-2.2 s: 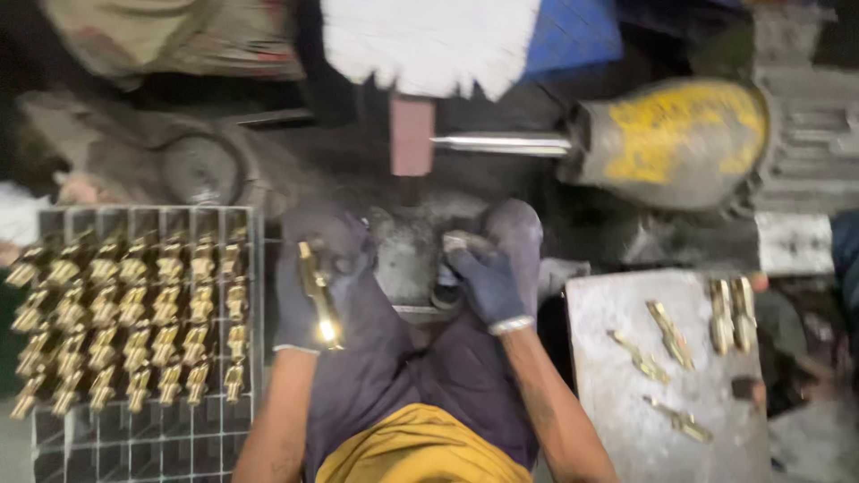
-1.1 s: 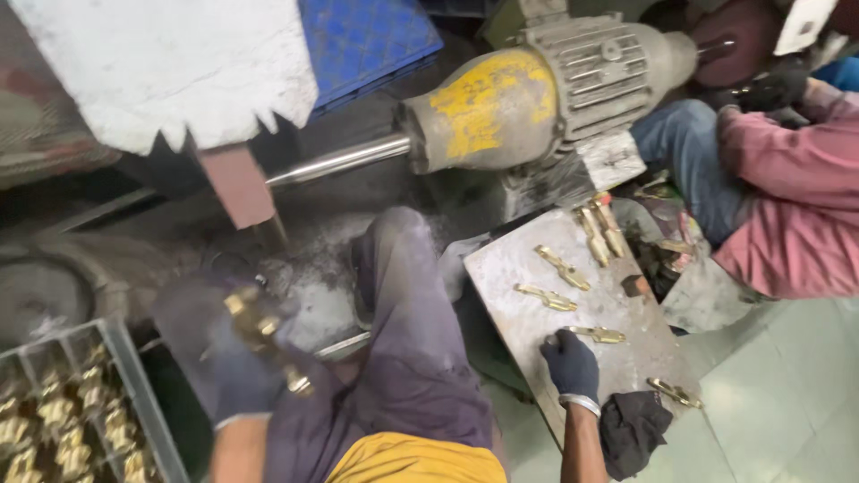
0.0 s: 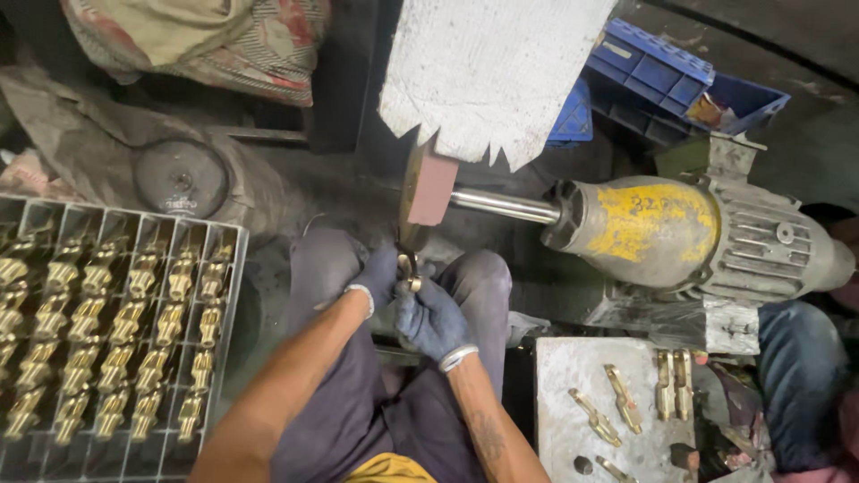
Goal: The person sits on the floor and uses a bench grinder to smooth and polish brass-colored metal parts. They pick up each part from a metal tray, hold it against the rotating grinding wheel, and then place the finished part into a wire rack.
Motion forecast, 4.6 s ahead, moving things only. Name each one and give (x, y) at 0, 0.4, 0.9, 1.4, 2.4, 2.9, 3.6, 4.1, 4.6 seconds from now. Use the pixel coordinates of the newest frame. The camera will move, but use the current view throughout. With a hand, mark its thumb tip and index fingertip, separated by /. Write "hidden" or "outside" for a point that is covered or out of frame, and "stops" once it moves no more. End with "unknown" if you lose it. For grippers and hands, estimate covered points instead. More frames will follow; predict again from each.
brass metal part: (408, 272) (409, 265) (408, 258) (401, 325) (411, 293) (414, 274) (412, 261) (401, 310) (448, 359)
left hand: (399, 242)/(414, 253) (388, 228)/(422, 243) (389, 231)/(413, 245) (382, 269)/(408, 277) (395, 244)/(423, 269) (392, 227)/(425, 254) (397, 232)/(421, 239) (374, 274)/(385, 260) (378, 354)/(391, 318)
right hand: (421, 284)/(409, 277) (418, 266)/(407, 263) (417, 255)/(404, 259) (418, 362)/(402, 341) (412, 319)/(398, 309) (419, 282)/(410, 272) (414, 257)/(409, 260) (423, 329)/(402, 318) (497, 387)/(502, 360)

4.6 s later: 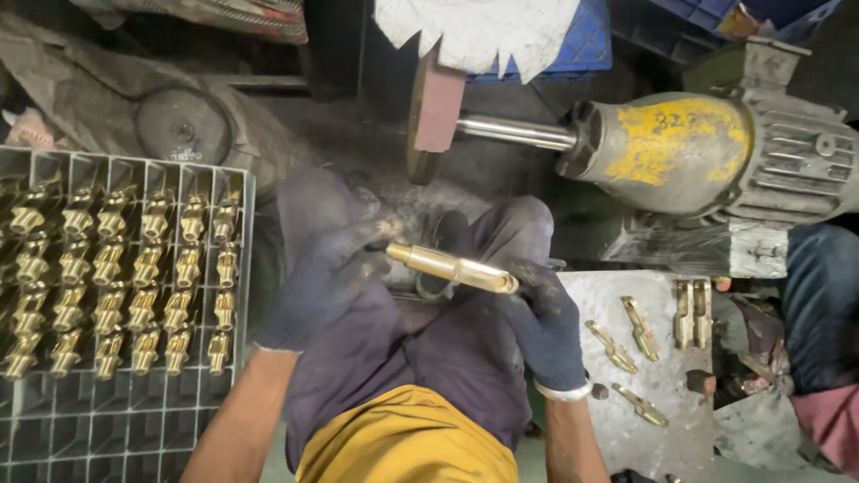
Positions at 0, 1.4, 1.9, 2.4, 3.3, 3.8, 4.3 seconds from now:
brass metal part: (452, 268) (434, 194) (428, 193) (417, 191) (419, 188) (456, 235) (505, 246)
left hand: (380, 262)/(392, 228) (390, 189)/(396, 184) (384, 187)/(390, 184) (376, 184)/(378, 185) (379, 184)/(381, 192) (396, 258)/(411, 235) (462, 310)/(466, 295)
right hand: (504, 295)/(507, 270) (469, 200)/(463, 193) (466, 199)/(458, 207) (459, 192)/(453, 202) (462, 188)/(456, 194) (510, 229)/(500, 226) (467, 318)/(463, 301)

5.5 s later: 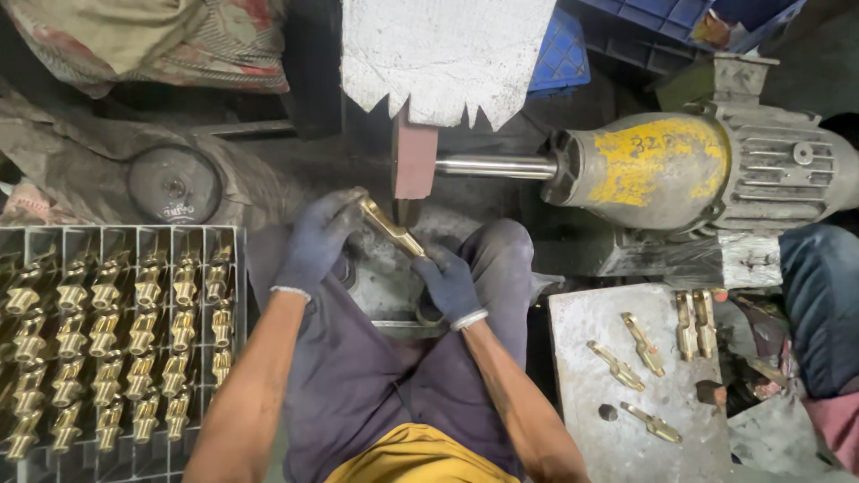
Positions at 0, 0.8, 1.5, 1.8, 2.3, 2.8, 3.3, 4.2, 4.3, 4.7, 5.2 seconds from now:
brass metal part: (393, 229) (404, 254) (413, 233) (417, 233) (414, 226) (407, 226) (427, 230) (436, 242) (439, 241) (438, 247) (443, 343)
left hand: (355, 213)/(361, 195) (362, 234)/(369, 220) (364, 243)/(371, 232) (369, 236)/(378, 231) (364, 230)/(372, 230) (362, 227)/(369, 230) (380, 230)/(385, 225) (387, 248)/(395, 237) (389, 241)/(395, 238) (388, 253)/(399, 240) (445, 334)/(446, 305)
right hand: (419, 261)/(417, 254) (441, 284)/(433, 281) (457, 237)/(456, 225) (460, 233)/(455, 225) (454, 223)/(445, 228) (451, 219)/(445, 225) (467, 231)/(461, 231) (480, 247)/(474, 241) (482, 252)/(477, 250) (482, 259)/(479, 268) (419, 373)/(428, 363)

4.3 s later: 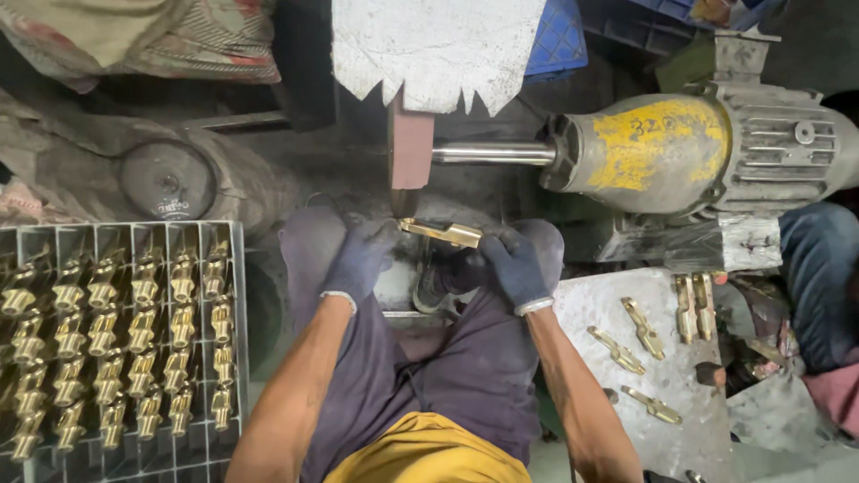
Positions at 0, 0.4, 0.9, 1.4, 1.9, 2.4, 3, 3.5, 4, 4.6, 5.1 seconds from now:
brass metal part: (442, 232) (440, 237) (449, 333) (407, 238) (399, 249) (401, 232) (404, 286) (372, 222) (375, 220) (415, 274) (429, 305)
left hand: (392, 232)/(397, 230) (390, 245)/(401, 232) (451, 324)/(451, 294) (405, 252)/(405, 240) (396, 222)/(401, 227) (380, 231)/(390, 220) (377, 308)/(374, 281) (325, 237)/(331, 232) (331, 239)/(340, 229) (362, 261)/(384, 244) (411, 269)/(422, 251)
right hand: (485, 242)/(479, 240) (485, 249)/(483, 258) (425, 363)/(434, 354) (399, 252)/(396, 241) (383, 293)/(389, 286) (400, 242)/(389, 250) (460, 308)/(459, 283) (418, 227)/(416, 219) (415, 224)/(413, 232) (454, 325)/(460, 296) (433, 361)/(410, 344)

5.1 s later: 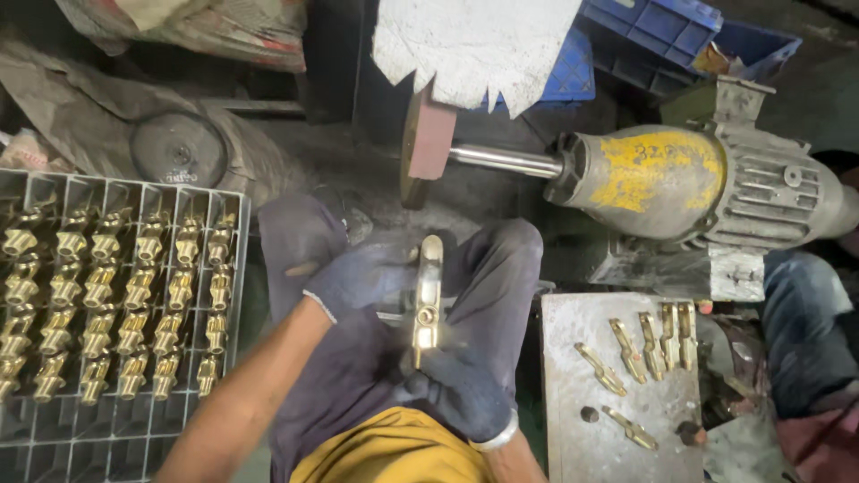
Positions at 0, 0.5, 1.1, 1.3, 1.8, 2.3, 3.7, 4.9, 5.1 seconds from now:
brass metal part: (428, 298) (407, 241) (408, 243) (408, 236) (411, 235) (410, 230) (415, 223) (442, 270) (453, 270)
left hand: (413, 262)/(425, 246) (396, 233)/(405, 224) (388, 231)/(397, 235) (393, 220)/(401, 226) (394, 220)/(403, 220) (396, 220)/(406, 219) (380, 258)/(392, 244) (458, 320)/(466, 310) (451, 335)/(457, 328)
right hand: (428, 351)/(407, 333) (412, 248)/(399, 250) (417, 254)/(405, 253) (416, 231)/(409, 238) (416, 232)/(403, 236) (418, 224)/(404, 228) (458, 225)/(456, 234) (465, 322)/(473, 301) (466, 341)/(480, 311)

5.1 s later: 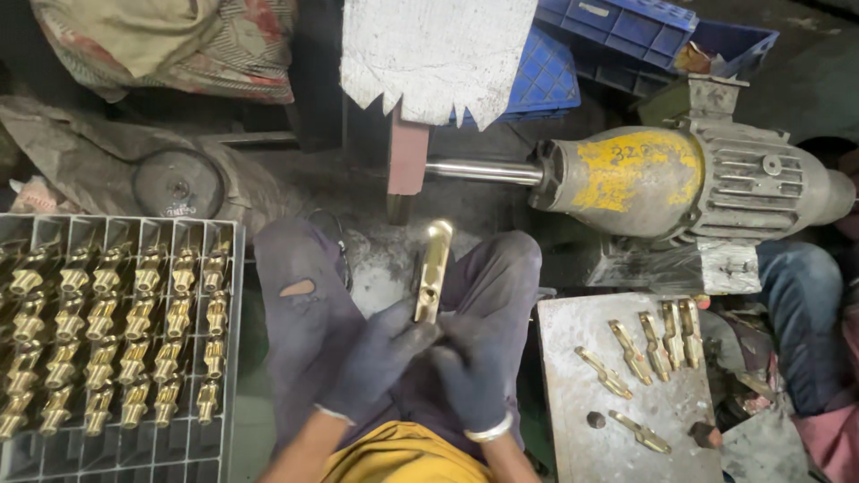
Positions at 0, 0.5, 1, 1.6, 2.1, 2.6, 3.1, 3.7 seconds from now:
brass metal part: (432, 272) (413, 284) (392, 231) (392, 226) (403, 244) (227, 374) outside outside
left hand: (434, 336)/(440, 328) (352, 292)/(364, 273) (348, 225)/(355, 234) (348, 218)/(353, 229) (350, 240)/(357, 245) (172, 456)/(168, 431) outside outside
right hand: (451, 341)/(462, 310) (511, 290)/(473, 248) (471, 227)/(442, 224) (464, 223)/(438, 221) (464, 235)/(446, 235) (422, 288)/(414, 252) (398, 278)/(392, 268) (421, 247)/(421, 224)

